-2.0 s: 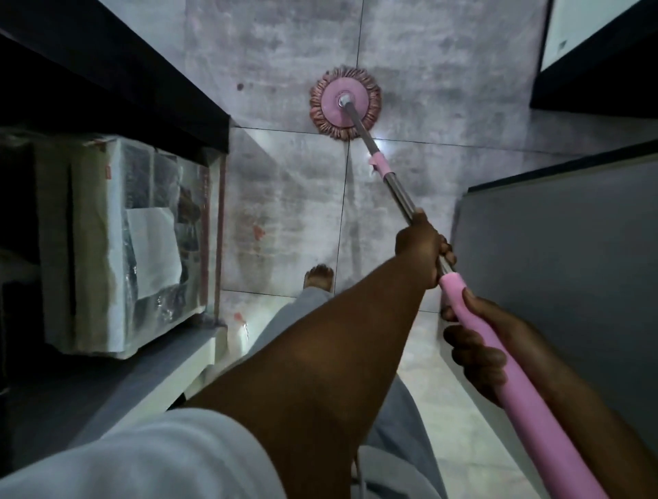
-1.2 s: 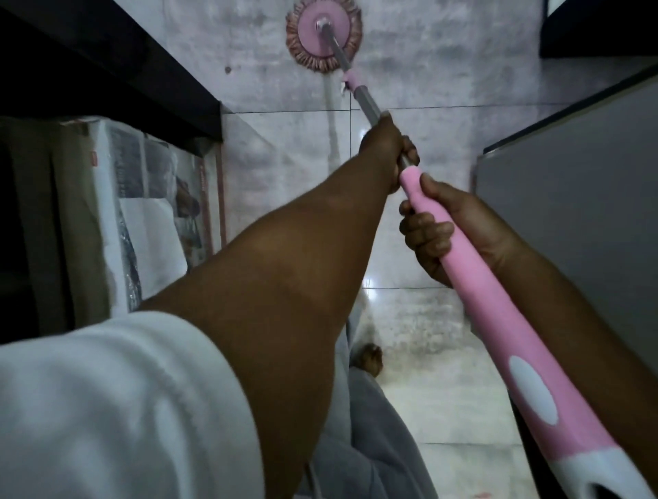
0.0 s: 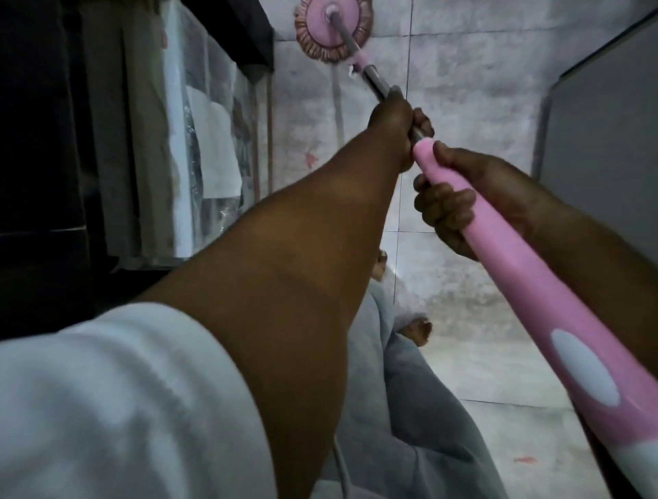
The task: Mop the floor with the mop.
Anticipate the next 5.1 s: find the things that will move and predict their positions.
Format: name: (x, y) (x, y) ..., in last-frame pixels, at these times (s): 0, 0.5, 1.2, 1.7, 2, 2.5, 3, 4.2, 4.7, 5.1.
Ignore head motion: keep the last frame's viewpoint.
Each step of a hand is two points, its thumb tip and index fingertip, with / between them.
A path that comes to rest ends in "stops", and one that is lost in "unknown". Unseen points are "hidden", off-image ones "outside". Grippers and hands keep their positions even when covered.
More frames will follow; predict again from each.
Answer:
pink spin mop: (375, 80) (368, 217) (469, 345) (337, 298) (345, 403) outside (399, 439) outside outside outside
left hand: (402, 89)/(414, 108) (391, 212)/(408, 239) (485, 336)/(500, 376) (360, 276)/(375, 304) (364, 362)/(378, 399) outside (416, 398)/(425, 427) outside outside outside
right hand: (429, 148)/(429, 183) (426, 313)/(424, 346) outside (376, 400)/(374, 424) outside outside outside outside outside outside

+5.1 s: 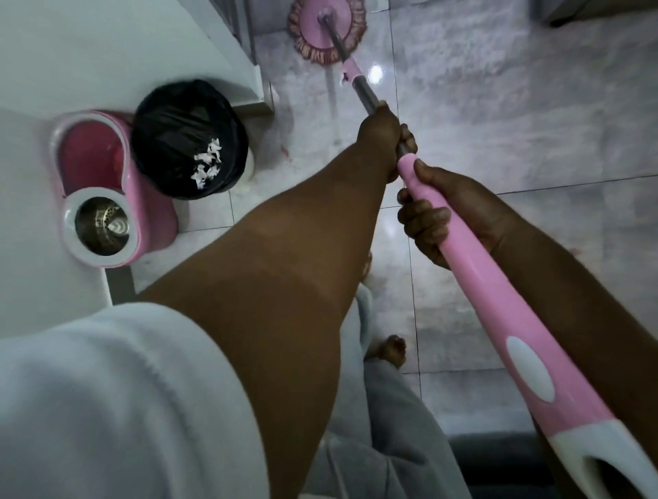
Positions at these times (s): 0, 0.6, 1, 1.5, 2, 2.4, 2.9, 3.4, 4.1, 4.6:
pink spin mop: (366, 94) (431, 355) (402, 382) (318, 361) (331, 353) (451, 402) (524, 357) (612, 326) outside outside
left hand: (386, 110)/(402, 133) (459, 345)/(476, 383) (427, 371)/(446, 406) (351, 344)/(368, 381) (361, 334)/(378, 367) (468, 392)/(487, 432) (509, 365)/(516, 406) (576, 342)/(570, 377) outside outside
right hand: (409, 173)/(409, 205) outside outside outside outside outside outside (622, 491)/(568, 482) outside outside

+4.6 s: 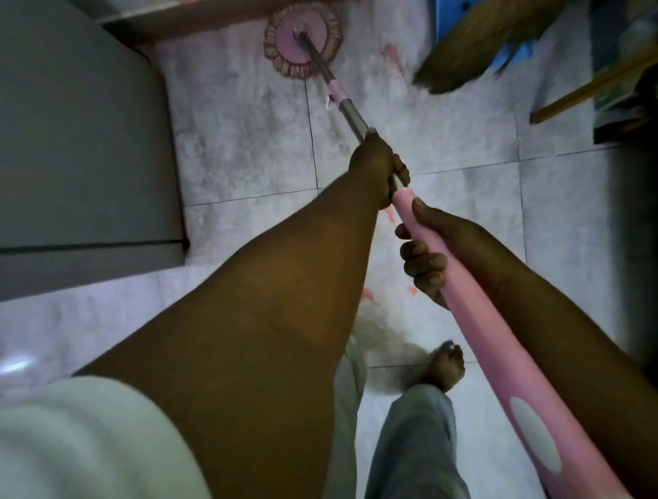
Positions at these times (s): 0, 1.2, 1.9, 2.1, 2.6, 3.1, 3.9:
pink spin mop: (353, 116) (486, 162) (529, 239) (576, 306) outside (579, 432) outside
left hand: (378, 132)/(393, 156) (485, 175)/(502, 208) (512, 253)/(532, 294) (559, 318)/(583, 365) outside (583, 410)/(611, 451) outside
right hand: (408, 207)/(401, 238) (556, 276)/(524, 304) (623, 406)/(569, 422) outside outside outside outside

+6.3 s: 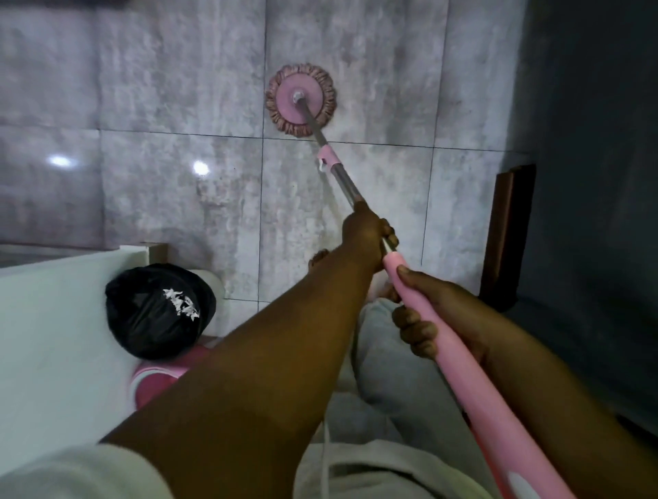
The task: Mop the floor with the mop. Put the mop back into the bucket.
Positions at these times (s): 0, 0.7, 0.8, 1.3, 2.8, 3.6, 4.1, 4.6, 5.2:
pink spin mop: (344, 181) (413, 255) (476, 273) (555, 322) hidden hidden hidden hidden hidden
left hand: (363, 200)/(384, 219) (419, 247)/(440, 271) (467, 261)/(486, 287) (508, 286)/(523, 309) outside outside unknown
right hand: (395, 272)/(395, 304) (466, 340)/(456, 366) (516, 357)/(499, 384) (578, 400)/(571, 446) outside outside unknown

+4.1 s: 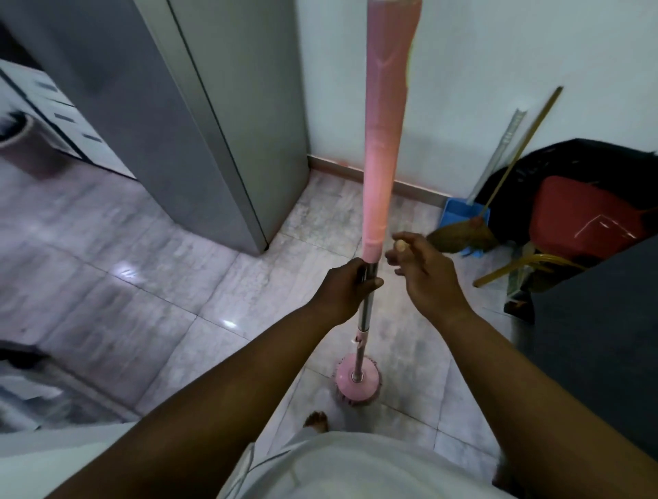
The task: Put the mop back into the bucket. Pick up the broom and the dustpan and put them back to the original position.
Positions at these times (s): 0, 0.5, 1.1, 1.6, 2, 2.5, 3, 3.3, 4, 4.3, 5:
pink spin mop: (366, 300) (261, 276) (145, 438) outside hidden hidden hidden hidden hidden hidden hidden
left hand: (376, 278)/(371, 273) (281, 246)/(278, 246) (136, 382)/(130, 387) outside unknown
right hand: (395, 245)/(387, 240) (279, 291)/(278, 284) (180, 418)/(169, 414) outside outside unknown

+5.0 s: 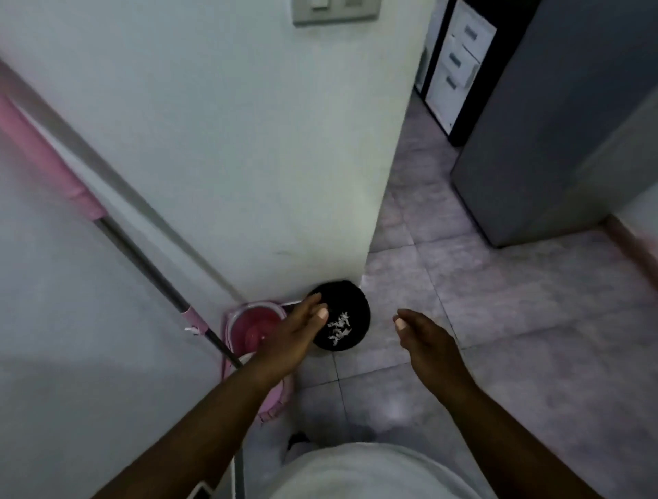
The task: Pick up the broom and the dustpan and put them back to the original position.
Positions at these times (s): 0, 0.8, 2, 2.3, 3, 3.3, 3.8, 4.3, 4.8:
left hand: (329, 312)/(328, 295) outside/(649, 345) outside outside outside outside outside outside outside
right hand: (404, 325)/(401, 313) outside outside outside outside outside outside outside outside

